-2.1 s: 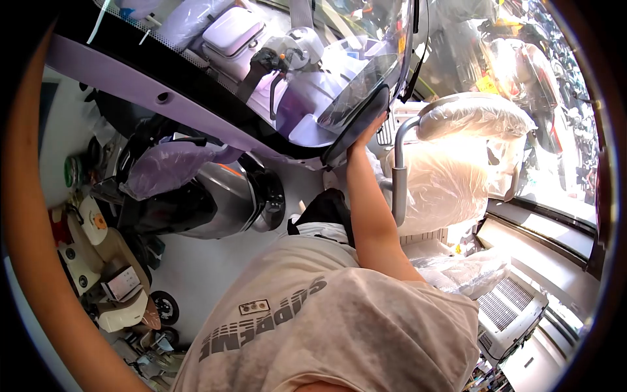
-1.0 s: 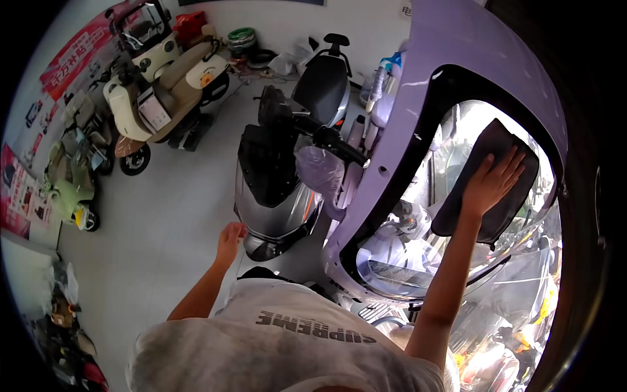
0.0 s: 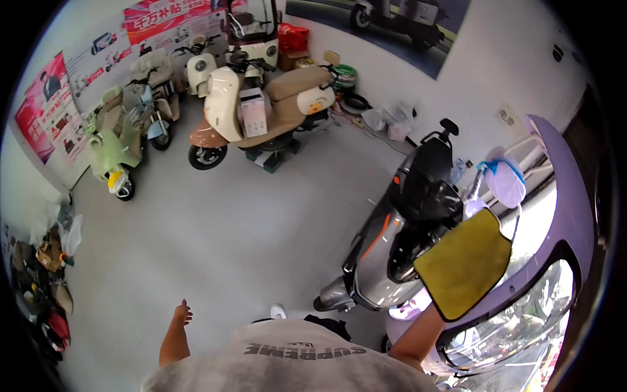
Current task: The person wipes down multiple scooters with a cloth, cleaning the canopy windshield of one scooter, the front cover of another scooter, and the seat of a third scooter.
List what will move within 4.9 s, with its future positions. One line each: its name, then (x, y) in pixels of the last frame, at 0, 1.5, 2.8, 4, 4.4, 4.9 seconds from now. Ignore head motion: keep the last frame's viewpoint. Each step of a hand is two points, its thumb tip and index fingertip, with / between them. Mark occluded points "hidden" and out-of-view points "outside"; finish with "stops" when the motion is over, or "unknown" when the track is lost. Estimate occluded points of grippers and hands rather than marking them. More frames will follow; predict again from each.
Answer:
gray and yellow cleaning cloth: (463, 265) (330, 111) (265, 77) (223, 73) (219, 77) (217, 74)
left hand: (185, 298)/(190, 309) (221, 236)/(225, 245) (257, 72)/(252, 78) (209, 74)/(207, 78) (217, 72)/(216, 70) (225, 75)/(219, 68)
right hand: (471, 245)/(483, 233) (321, 107)/(322, 99) (264, 70)/(263, 74) (226, 64)/(230, 62) (227, 77)/(230, 69) (225, 73)/(226, 69)

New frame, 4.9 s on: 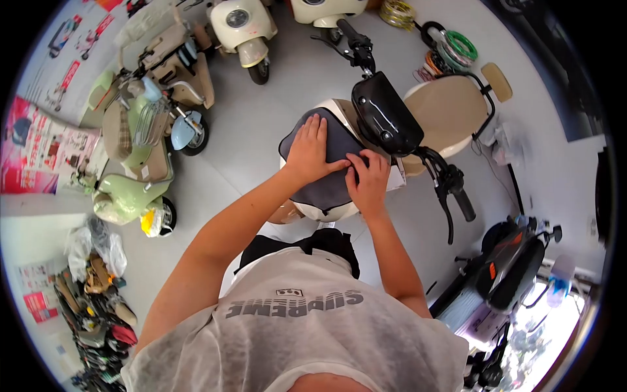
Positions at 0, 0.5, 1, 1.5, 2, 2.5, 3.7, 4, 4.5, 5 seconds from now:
gray and yellow cleaning cloth: (325, 160) (328, 155) (320, 165) (325, 164) (320, 151) (315, 138) (302, 139) (303, 134) stops
left hand: (346, 163)/(321, 119) (340, 166)/(327, 116) (338, 165)/(328, 114) (335, 165)/(326, 117) (338, 156)/(336, 114) (342, 152)/(334, 109) (318, 119)/(318, 124) (331, 141)/(320, 107) unknown
right hand: (351, 170)/(354, 157) (197, 230)/(192, 225) (125, 309)/(126, 316) (320, 257)/(327, 254) (330, 159)/(359, 160) (390, 113)/(414, 110) (394, 120)/(416, 113) (400, 134)/(416, 116) (388, 136)/(405, 121) (324, 148)/(344, 128)

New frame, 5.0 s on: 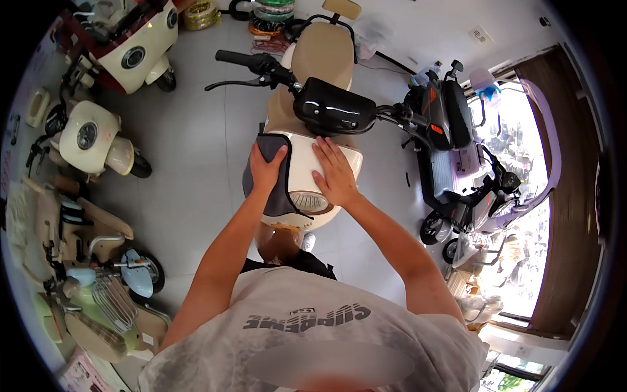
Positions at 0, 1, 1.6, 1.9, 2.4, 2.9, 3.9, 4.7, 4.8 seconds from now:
gray and yellow cleaning cloth: (268, 176) (261, 203) (264, 170) (250, 178) (248, 194) (257, 200) (260, 217) (258, 194) (256, 185)
left hand: (284, 149)/(258, 141) (254, 176)/(245, 188) (284, 144)/(256, 135) (261, 147)/(252, 147) (244, 171)/(252, 180) (257, 180)/(258, 186) (250, 196)/(261, 197) (254, 166)/(251, 167) (256, 157)/(257, 157)
right hand: (315, 172)/(316, 145) (313, 172)/(304, 147) (308, 171)/(300, 148) (307, 170)/(300, 146) (305, 171)/(302, 146) (317, 176)/(313, 149) (319, 173)/(315, 148) (310, 172)/(305, 149) (307, 170)/(303, 147)

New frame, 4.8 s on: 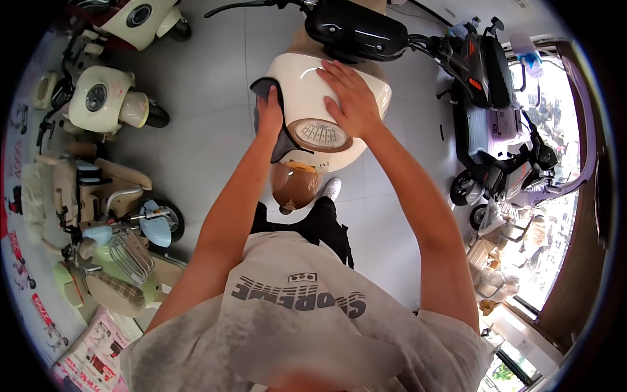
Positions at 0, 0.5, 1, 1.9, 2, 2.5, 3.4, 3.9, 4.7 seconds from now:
gray and yellow cleaning cloth: (272, 120) (264, 107) (294, 158) (322, 157) (322, 152) (346, 134) (341, 113) (346, 108) (370, 120)
left hand: (271, 88)/(274, 89) (267, 76)/(270, 75) (266, 131)/(284, 135) (282, 126)/(315, 116) (283, 126)/(315, 115) (311, 93)/(349, 92) (314, 91)/(319, 127) (305, 59)/(305, 54) (316, 55)/(288, 42)
right hand: (328, 98)/(323, 71) (315, 91)/(313, 65) unknown

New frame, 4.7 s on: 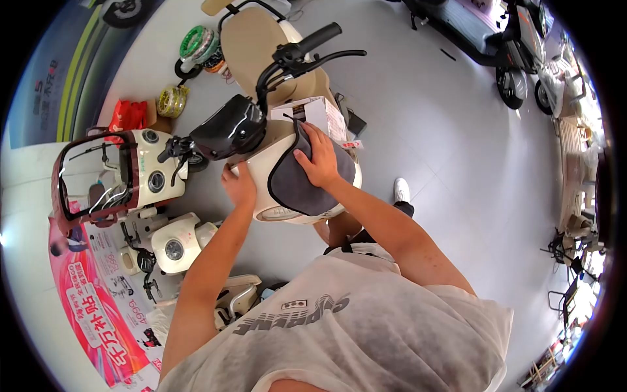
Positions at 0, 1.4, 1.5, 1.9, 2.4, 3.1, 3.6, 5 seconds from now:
gray and yellow cleaning cloth: (309, 171) (346, 199) (339, 197) (320, 217) (424, 208) (561, 106) (526, 44) outside
left hand: (241, 161)/(226, 164) (235, 168)/(223, 172) (233, 169)/(225, 177) (298, 279)/(285, 271) (330, 277)/(337, 271) (420, 108)/(419, 115) (369, 103)/(370, 110) unknown
right hand: (297, 152)/(305, 125) (353, 173)/(343, 172) (345, 164)/(330, 161) (306, 174)/(284, 174) (408, 211)/(395, 196) (560, 90)/(553, 76) (535, 35)/(525, 25) outside

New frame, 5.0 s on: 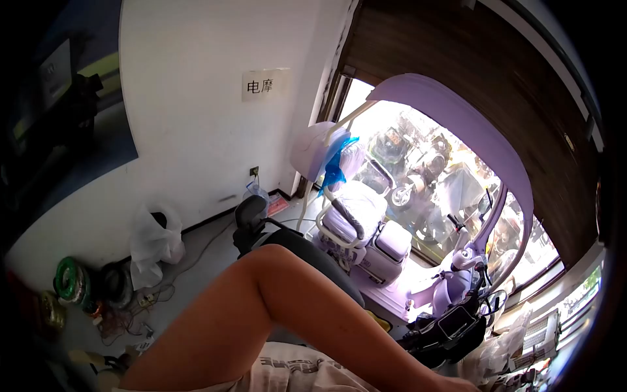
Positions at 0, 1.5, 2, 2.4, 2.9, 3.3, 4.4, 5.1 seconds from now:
gray and yellow cleaning cloth: (378, 321) (328, 289) (350, 305) (331, 279) (278, 252) (304, 275) (345, 312) (294, 278)
left hand: outside (251, 211)/(240, 195) (256, 213)/(243, 201) (257, 212)/(246, 201) (256, 212)/(246, 201) (255, 212)/(243, 201) (252, 212)/(239, 199) (256, 213)/(244, 201)
right hand: (340, 295)/(326, 292) (316, 282)/(336, 274) (355, 290)/(362, 292) (325, 256)/(333, 258) (255, 244)/(260, 244) (281, 274)/(288, 259) (366, 307)/(364, 313) (294, 271)/(310, 277)

